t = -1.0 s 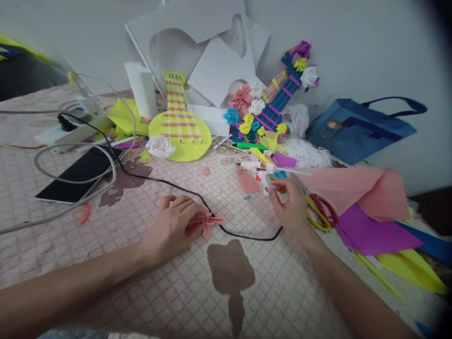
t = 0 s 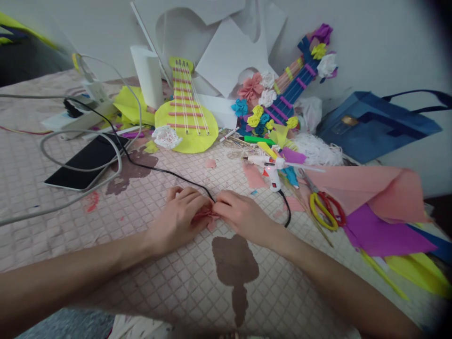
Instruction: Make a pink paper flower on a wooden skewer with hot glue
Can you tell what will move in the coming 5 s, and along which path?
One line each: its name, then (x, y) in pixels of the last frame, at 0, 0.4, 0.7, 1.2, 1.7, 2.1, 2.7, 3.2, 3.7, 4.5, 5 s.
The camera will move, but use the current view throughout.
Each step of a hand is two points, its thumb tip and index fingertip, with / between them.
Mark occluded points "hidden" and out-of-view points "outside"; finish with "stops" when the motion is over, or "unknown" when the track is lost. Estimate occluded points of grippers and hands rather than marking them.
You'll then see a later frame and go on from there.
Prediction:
pink paper flower: (208, 215) (212, 214) (212, 214) (214, 214) (212, 213) (212, 214) (216, 208) (215, 204) stops
left hand: (209, 215)/(208, 212) (210, 215)/(211, 211) (209, 215)/(212, 210) (209, 214)/(210, 212) (208, 215)/(211, 210) (209, 214)/(212, 209) (209, 212)/(212, 210) (206, 205)/(208, 206) (204, 198)/(205, 194) (218, 179)/(216, 179) (210, 202)/(210, 206)
right hand: (218, 212)/(217, 218) (262, 196)/(261, 195) (312, 182)/(315, 181) (248, 211)/(246, 209) (224, 214)/(219, 216) (228, 213)/(226, 217) (293, 185)/(295, 190) (396, 175)/(406, 180) (285, 186)/(273, 187) (272, 194)/(273, 213) (250, 200)/(239, 199)

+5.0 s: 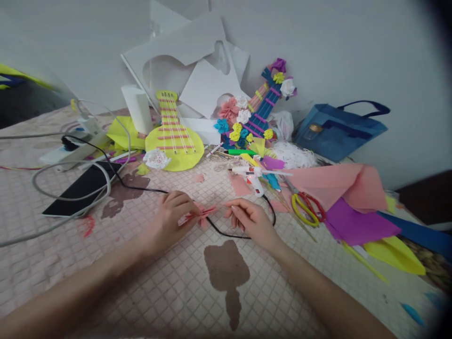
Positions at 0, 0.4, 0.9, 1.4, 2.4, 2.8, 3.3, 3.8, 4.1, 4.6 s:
wooden skewer: (301, 222) (301, 222) (301, 222) (301, 222) (301, 222) (301, 222) (301, 222) (301, 222) (298, 218) (264, 214)
left hand: (198, 214)/(199, 218) (200, 208)/(201, 208) (192, 195)/(192, 199) (207, 200)/(206, 200) (220, 175)/(215, 179) (240, 200)/(238, 196) (231, 190)/(223, 194) (210, 176)/(208, 180) (210, 178)/(207, 178) (194, 207)/(191, 205)
right hand: (233, 207)/(225, 208) (237, 209)/(237, 215) (250, 202)/(248, 204) (246, 204)/(239, 197) (254, 200)/(248, 193) (253, 200)/(246, 190) (254, 203)/(248, 200) (286, 199)/(288, 200) (290, 203)/(290, 206) (259, 221)/(260, 219)

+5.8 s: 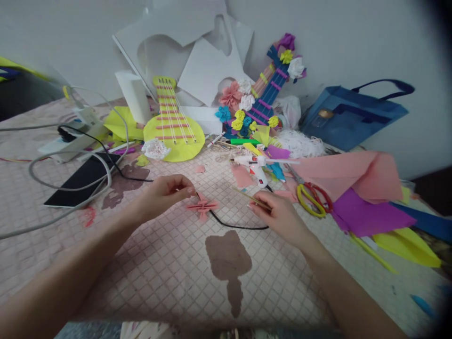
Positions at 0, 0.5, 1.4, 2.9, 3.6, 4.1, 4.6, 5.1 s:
wooden skewer: (253, 199) (243, 181) (210, 174) (229, 161) (235, 153) (229, 162) (228, 161) (222, 164)
left hand: (195, 190)/(193, 195) (202, 176)/(207, 184) (214, 169)/(217, 173) (221, 164)/(221, 169) (224, 171)/(230, 174) (231, 178)/(225, 180) (222, 165)/(217, 169) (227, 171)/(223, 172)
right hand: (252, 205)/(260, 212) (233, 195)/(234, 194) (214, 181)/(211, 182) (225, 184)/(225, 168) (230, 180)/(224, 163) (229, 182)/(222, 167) (228, 179)/(224, 169) (230, 177)/(223, 179)

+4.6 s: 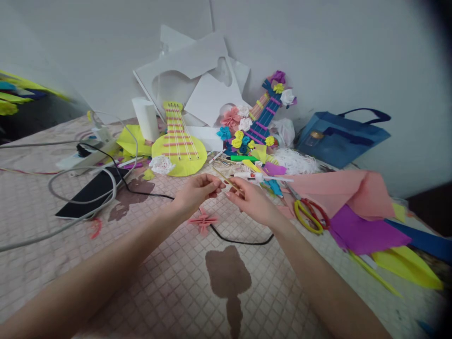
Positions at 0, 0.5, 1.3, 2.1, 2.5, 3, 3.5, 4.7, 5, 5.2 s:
wooden skewer: (229, 183) (224, 184) (232, 189) (253, 161) (231, 191) (241, 185) (252, 163) (280, 179) (263, 205) (265, 206)
left hand: (223, 182)/(218, 185) (227, 187)/(224, 188) (224, 188)/(219, 188) (216, 181)/(215, 182) (222, 190)/(224, 186) (226, 193)/(230, 189) (230, 199)/(231, 190) (214, 173)/(205, 184) (217, 175)/(212, 178) (211, 183)/(210, 175)
right hand: (228, 195)/(224, 185) (230, 192)/(223, 194) (235, 192)/(230, 192) (259, 170)/(255, 170) (226, 195)/(226, 188) (233, 185)/(242, 195) (244, 179)/(243, 178) (274, 182)/(269, 169) (264, 212)/(261, 209) (271, 213)/(274, 221)

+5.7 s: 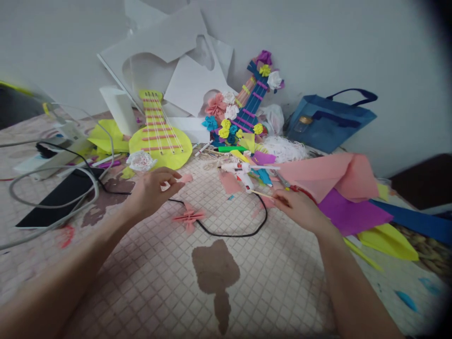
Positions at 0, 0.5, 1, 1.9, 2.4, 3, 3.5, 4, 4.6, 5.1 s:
pink paper flower: (189, 218) (189, 218) (190, 220) (196, 233) (196, 234) (194, 236) (194, 236) (193, 236) (196, 231) (193, 226)
wooden skewer: (268, 197) (247, 211) (228, 231) (235, 210) (222, 225) (215, 239) (212, 239) (211, 237) (239, 211) (258, 200)
left hand: (183, 185)/(178, 188) (180, 184)/(179, 184) (179, 218)/(176, 214) (186, 227)/(183, 231) (186, 230)/(185, 230) (189, 233)/(184, 234) (188, 233)/(182, 234) (191, 232)/(181, 234) (185, 227)/(185, 230) (187, 222)/(186, 224)
right hand: (272, 200)/(275, 206) (251, 215)/(252, 218) (236, 239)/(242, 238) (247, 211)/(244, 214) (237, 226)/(230, 226) (235, 241)/(226, 240) (233, 241)/(224, 239) (233, 239)/(223, 237) (250, 212)/(245, 212) (267, 201)/(268, 202)

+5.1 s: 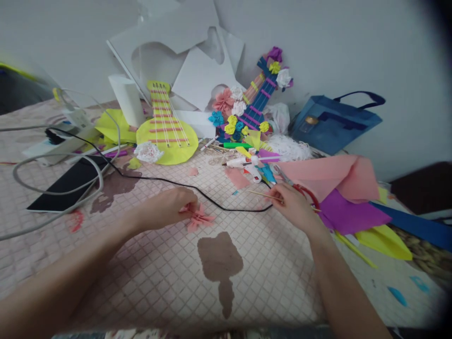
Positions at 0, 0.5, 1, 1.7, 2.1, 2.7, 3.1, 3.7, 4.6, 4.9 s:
pink paper flower: (198, 218) (198, 217) (198, 217) (197, 218) (198, 218) (197, 218) (198, 219) (205, 223) stops
wooden skewer: (263, 195) (273, 188) (280, 180) (269, 182) (270, 179) (271, 194) stops
left hand: (194, 213)/(192, 215) (189, 213)/(188, 211) (190, 215)/(187, 214) (190, 214)/(186, 211) (184, 214)/(186, 210) (184, 217)/(187, 213) (189, 212)/(189, 215) (201, 211)/(202, 213) (200, 211)/(199, 218) (202, 210)/(203, 216)
right hand: (271, 198)/(272, 199) (281, 197)/(282, 198) (275, 188)/(274, 187) (267, 192)/(266, 195) (269, 184)/(267, 189) (270, 185)/(264, 180) (232, 215)/(224, 215) (222, 229)/(221, 233) (222, 233)/(218, 234) (220, 232)/(218, 234)

